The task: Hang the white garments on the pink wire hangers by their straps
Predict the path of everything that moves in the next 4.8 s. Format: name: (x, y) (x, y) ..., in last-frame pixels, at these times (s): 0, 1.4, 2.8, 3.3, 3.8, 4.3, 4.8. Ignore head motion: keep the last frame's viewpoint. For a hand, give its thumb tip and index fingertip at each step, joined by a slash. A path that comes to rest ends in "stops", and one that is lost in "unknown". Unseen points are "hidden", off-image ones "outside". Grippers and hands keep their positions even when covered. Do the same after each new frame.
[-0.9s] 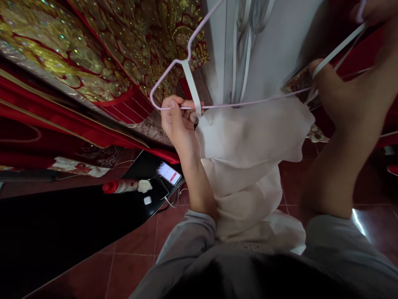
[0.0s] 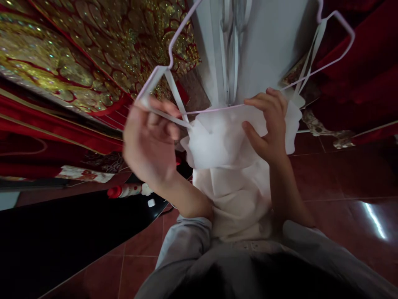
pink wire hanger: (239, 105) (242, 101) (253, 95) (245, 101) (248, 100) (237, 105) (241, 105)
left hand: (132, 99)/(164, 102) (178, 103)/(188, 109) (174, 100)/(185, 110) (167, 103)/(175, 114) (172, 104)/(181, 114) (128, 103)/(163, 101) (165, 112)/(179, 109)

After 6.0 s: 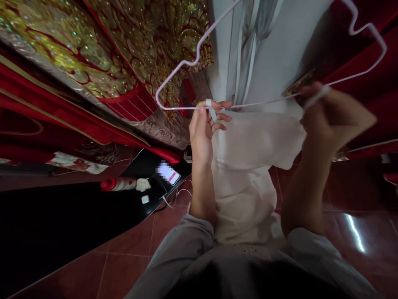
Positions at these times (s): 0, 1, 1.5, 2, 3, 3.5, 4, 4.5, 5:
pink wire hanger: (264, 102) (277, 100) (262, 101) (274, 100) (264, 105) (264, 102) (270, 100) (269, 104) (266, 104)
left hand: (204, 103)/(218, 111) (171, 80)/(174, 83) (169, 90)/(168, 93) (181, 97)/(176, 98) (194, 104)/(201, 107) (197, 99)/(199, 106) (200, 101)/(201, 107) (163, 117)/(164, 109) (180, 106)/(158, 79)

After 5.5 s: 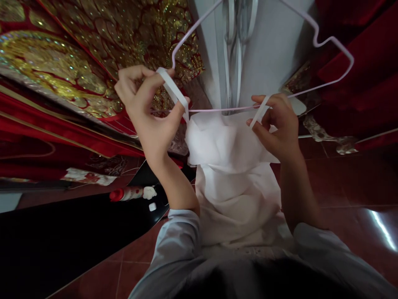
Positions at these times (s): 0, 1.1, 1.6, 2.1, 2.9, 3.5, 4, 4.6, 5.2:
pink wire hanger: (249, 107) (248, 107) (243, 110) (253, 106) (249, 108) (246, 108) (262, 103) (256, 106) (247, 109)
white strappy garment: (236, 174) (237, 175) (244, 172) (240, 169) (238, 173) (244, 173) (247, 171) (236, 171) (239, 173)
left hand: (197, 107)/(176, 73) (173, 110)/(179, 114) (175, 113)/(184, 119) (183, 114)/(191, 119) (150, 116)/(156, 106) (186, 110)/(195, 117) (192, 110)/(201, 117) (161, 109)/(145, 95) (164, 103)/(170, 103)
right hand: (247, 124)/(250, 102) (272, 122)/(284, 96) (314, 70)/(319, 38) unknown

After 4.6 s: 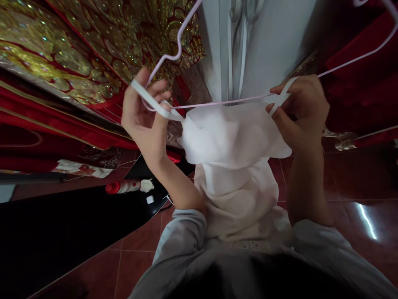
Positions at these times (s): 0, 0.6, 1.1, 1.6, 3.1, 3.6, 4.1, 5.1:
pink wire hanger: (261, 96) (252, 98) (247, 99) (253, 98) (251, 96) (262, 96) (251, 101) (242, 98)
white strappy garment: (236, 166) (240, 167) (246, 165) (244, 165) (244, 166) (245, 165) (239, 167) (237, 164)
left hand: (156, 96)/(138, 80) (160, 89)/(167, 89) (169, 91)/(179, 102) (174, 92)/(186, 100) (183, 95)/(194, 106) (185, 94)/(196, 107) unknown
right hand: (266, 110)/(271, 96) (256, 119)/(260, 98) (352, 45)/(366, 25) (302, 80)/(295, 67) (318, 72)/(311, 60) unknown

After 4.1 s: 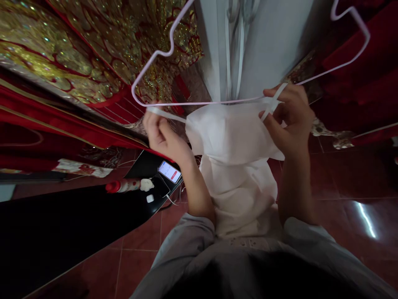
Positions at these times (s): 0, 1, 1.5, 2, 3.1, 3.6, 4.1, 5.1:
pink wire hanger: (249, 100) (240, 96) (249, 94) (247, 95) (225, 98) (249, 95) (262, 89) (258, 99)
right hand: (263, 116)/(266, 94) (250, 117)/(256, 97) unknown

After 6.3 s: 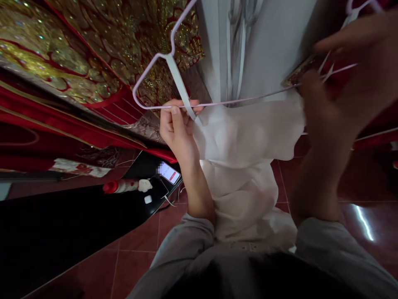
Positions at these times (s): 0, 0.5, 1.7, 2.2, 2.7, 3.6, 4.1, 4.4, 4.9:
pink wire hanger: (256, 97) (236, 101) (238, 97) (241, 100) (249, 99) (261, 95) (259, 96) (257, 97) (254, 100)
white strappy garment: (241, 166) (230, 168) (236, 166) (240, 166) (241, 164) (234, 167) stops
left hand: (173, 103)/(182, 108) (155, 103)/(179, 96) (186, 104)/(191, 100) (186, 100)/(194, 107) (191, 102)/(199, 108) (146, 120)/(137, 96) (140, 100)/(110, 84) (165, 80)/(146, 58) (182, 76)/(180, 53)

